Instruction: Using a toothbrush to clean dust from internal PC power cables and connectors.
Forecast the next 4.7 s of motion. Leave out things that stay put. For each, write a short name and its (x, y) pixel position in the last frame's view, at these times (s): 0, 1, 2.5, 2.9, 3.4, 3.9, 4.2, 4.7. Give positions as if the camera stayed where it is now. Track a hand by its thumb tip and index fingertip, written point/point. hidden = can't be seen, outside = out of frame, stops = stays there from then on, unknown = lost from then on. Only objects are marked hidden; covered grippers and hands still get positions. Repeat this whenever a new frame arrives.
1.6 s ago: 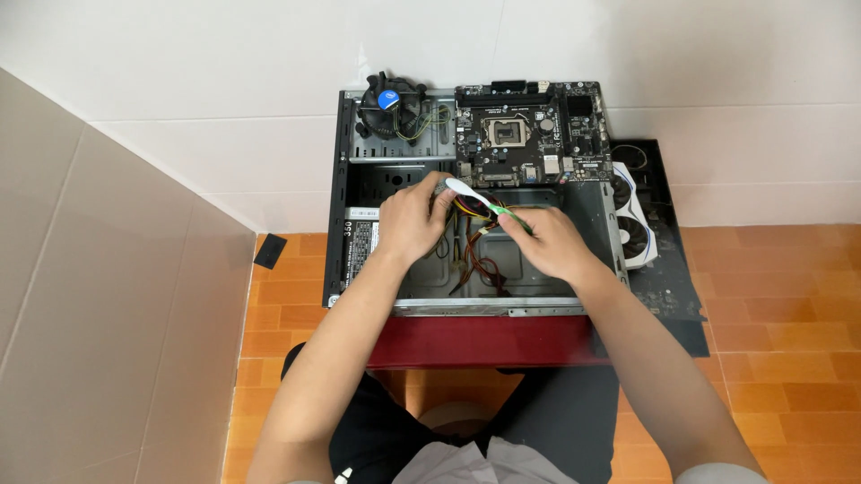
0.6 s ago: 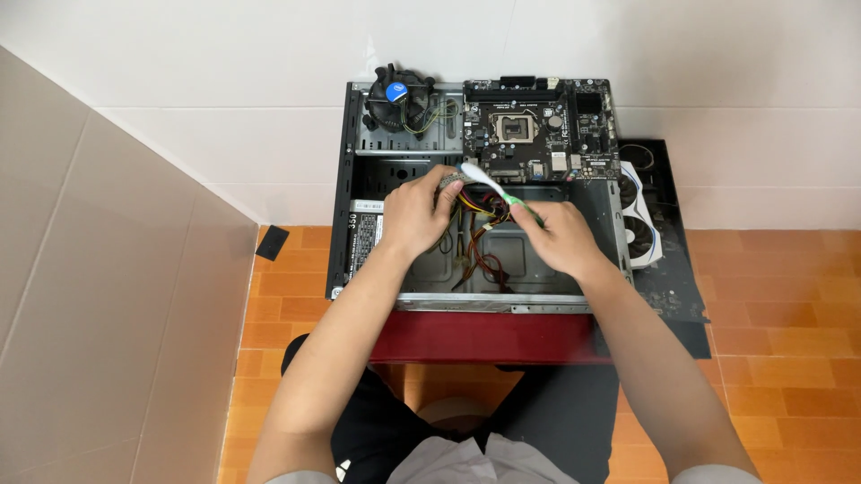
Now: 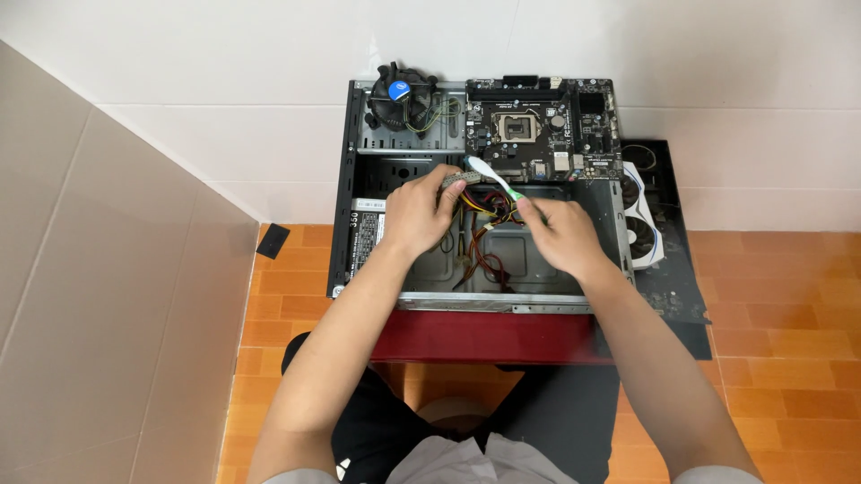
right hand: (523, 204)/(534, 238) (510, 216)/(530, 247) (520, 204)/(543, 242) stops

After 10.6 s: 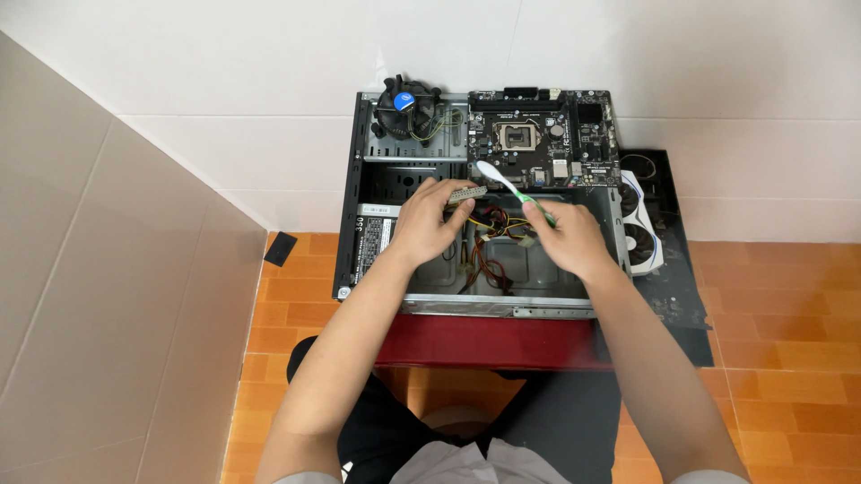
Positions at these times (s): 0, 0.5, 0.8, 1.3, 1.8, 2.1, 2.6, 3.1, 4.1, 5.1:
white and green toothbrush: (515, 191) (511, 197) (512, 196) (508, 204) (506, 209) (509, 203) (505, 205) (513, 197) (513, 197) (509, 206)
right hand: (527, 206)/(547, 240) (520, 213)/(542, 243) (522, 212)/(543, 243) (517, 216)/(541, 246) (515, 220)/(542, 250) (517, 217)/(542, 246) (514, 217)/(541, 248) (523, 210)/(546, 243) (522, 212)/(546, 242) (516, 220)/(543, 250)

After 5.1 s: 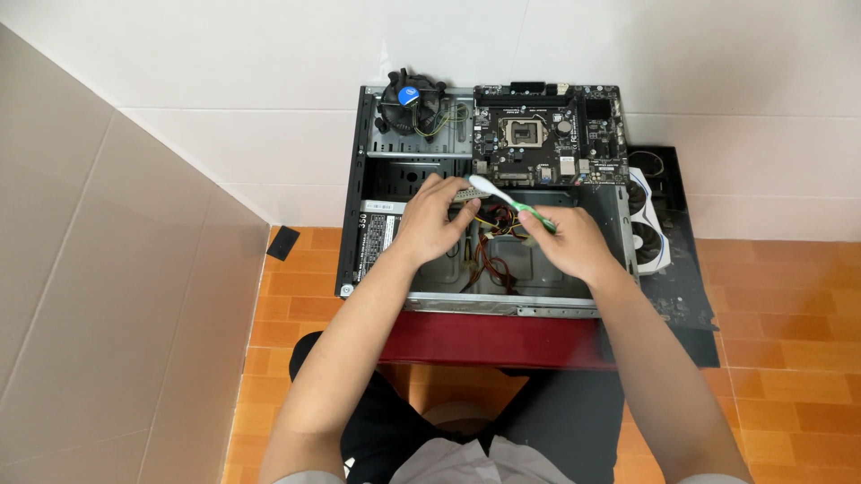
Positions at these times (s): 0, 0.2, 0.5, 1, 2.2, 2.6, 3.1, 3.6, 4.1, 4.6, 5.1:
white and green toothbrush: (513, 203) (512, 204) (510, 207) (514, 202) (496, 218) (500, 223) (518, 196) (513, 194) (511, 197) stops
power cable bundle with 24-pin connector: (470, 195) (468, 195) (466, 197) (472, 195) (474, 224) (486, 235) (461, 199) stops
left hand: (474, 200)/(471, 191) (476, 200)/(470, 193) (474, 200)/(475, 190) (474, 200)/(475, 189) (474, 229)/(498, 198) (502, 218)/(490, 207) (474, 194)/(486, 196) (470, 196)/(479, 199) (470, 196)/(478, 199) (470, 194)/(470, 206) (473, 195)/(470, 211)
right hand: (520, 217)/(547, 247) (521, 217)/(541, 246) (517, 219)/(545, 249) (522, 217)/(548, 245) (514, 223)/(510, 217) (520, 220)/(514, 210) (522, 209)/(520, 210) (529, 204)/(535, 236) (525, 204)/(542, 244) stops

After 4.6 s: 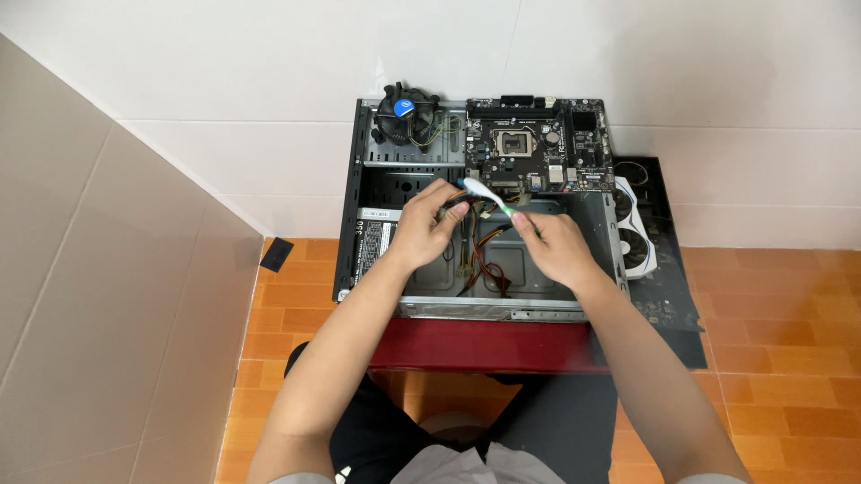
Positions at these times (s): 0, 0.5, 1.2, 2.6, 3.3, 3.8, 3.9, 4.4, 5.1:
power cable bundle with 24-pin connector: (453, 206) (454, 207) (456, 206) (457, 211) (458, 212) (468, 224) (469, 220) (467, 206) (463, 199)
left hand: (464, 202)/(464, 214) (467, 202)/(464, 218) (466, 203)/(466, 214) (470, 205)/(468, 218) (475, 208)/(468, 219) (481, 237)/(471, 201) (483, 231)/(469, 206) (473, 210)/(460, 188) (476, 207)/(458, 203)

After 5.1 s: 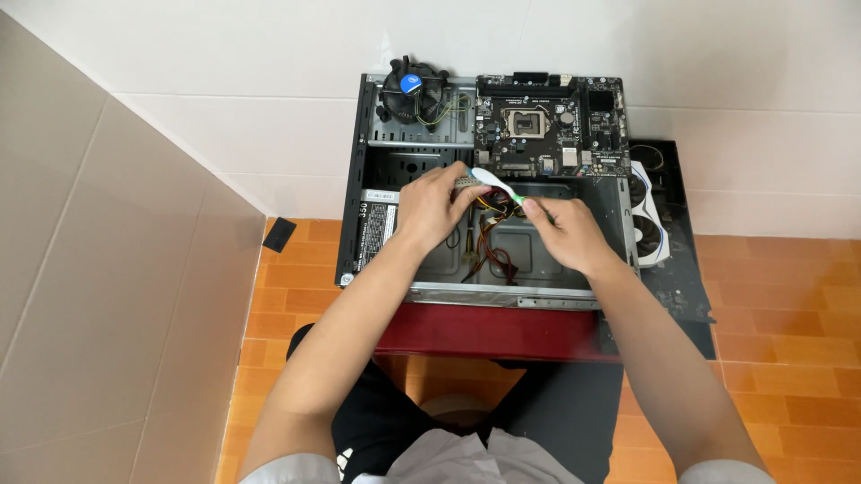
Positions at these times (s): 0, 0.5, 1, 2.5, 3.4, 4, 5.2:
left hand: (483, 190)/(464, 186) (476, 187)/(472, 177) (475, 187)/(471, 182) (472, 184)/(464, 180) (472, 184)/(466, 182) (474, 186)/(468, 179) (467, 184)/(468, 173)
right hand: (527, 203)/(528, 231) (534, 197)/(537, 232) (537, 197)/(531, 224) (529, 199)/(539, 233) (535, 196)/(544, 231) (538, 198)/(535, 224) (528, 203)/(552, 240)

